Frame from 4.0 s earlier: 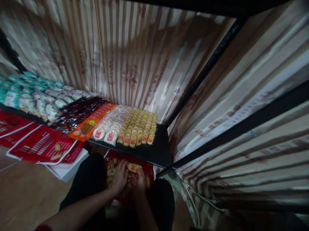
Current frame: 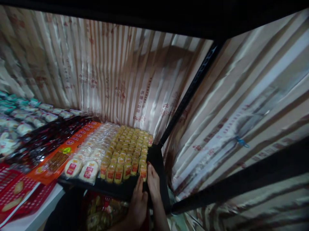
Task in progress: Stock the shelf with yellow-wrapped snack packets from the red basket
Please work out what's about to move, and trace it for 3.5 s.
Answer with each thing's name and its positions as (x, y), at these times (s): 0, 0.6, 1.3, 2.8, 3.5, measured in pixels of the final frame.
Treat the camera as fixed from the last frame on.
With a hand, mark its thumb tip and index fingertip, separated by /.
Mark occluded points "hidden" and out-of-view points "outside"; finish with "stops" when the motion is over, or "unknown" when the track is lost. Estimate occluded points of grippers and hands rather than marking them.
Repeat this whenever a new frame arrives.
left hand: (144, 193)/(142, 180) (139, 186)/(139, 176) (136, 201)/(141, 190) (98, 224)/(103, 219) (109, 230)/(112, 213)
right hand: (150, 165)/(146, 163) (147, 167)/(145, 165) (145, 173)/(146, 169) unknown

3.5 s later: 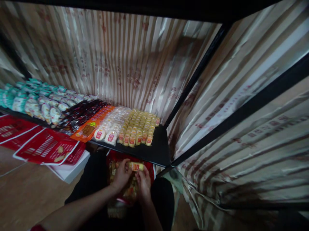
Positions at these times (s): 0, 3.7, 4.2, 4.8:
yellow snack packet with red label: (137, 167) (158, 123) stops
left hand: (130, 169)/(130, 161) (133, 177)/(136, 172) (117, 178)/(119, 173) (119, 179)/(123, 170)
right hand: (140, 169)/(143, 165) (133, 172)/(130, 170) (122, 176)/(120, 172) (124, 175)/(122, 173)

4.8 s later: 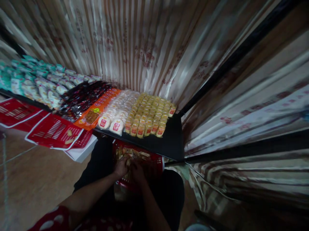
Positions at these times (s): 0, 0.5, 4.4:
yellow snack packet with red label: hidden (138, 163) (171, 114)
left hand: (126, 167)/(130, 158) (133, 160)/(137, 153) (173, 149)/(169, 141)
right hand: (131, 164)/(129, 161) (140, 164)/(139, 159) (173, 136)/(173, 134)

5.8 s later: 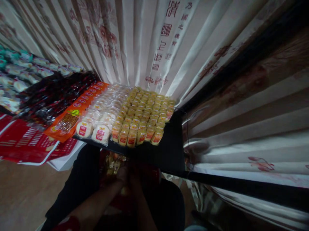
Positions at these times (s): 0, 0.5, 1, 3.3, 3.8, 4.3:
yellow snack packet with red label: hidden hidden (137, 169) hidden (169, 118) (169, 118)

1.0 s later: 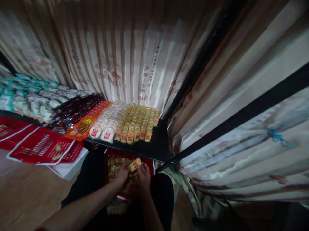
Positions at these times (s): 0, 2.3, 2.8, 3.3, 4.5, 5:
yellow snack packet with red label: (136, 165) hidden (157, 124) stops

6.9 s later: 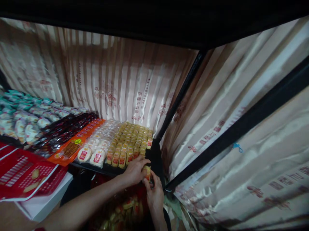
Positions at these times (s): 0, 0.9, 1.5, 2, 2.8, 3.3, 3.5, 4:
yellow snack packet with red label: (147, 173) (150, 147) stops
left hand: (144, 170)/(151, 164) (155, 158)/(152, 156) (153, 159)/(150, 155) (146, 178)/(146, 171) (114, 210)/(113, 211) unknown
right hand: (146, 178)/(149, 171) (151, 149)/(152, 148) (150, 148)/(151, 149) (149, 164)/(147, 162) (115, 220)/(111, 219) (116, 215)/(113, 212) (116, 210)/(115, 204) (119, 209)/(121, 194)

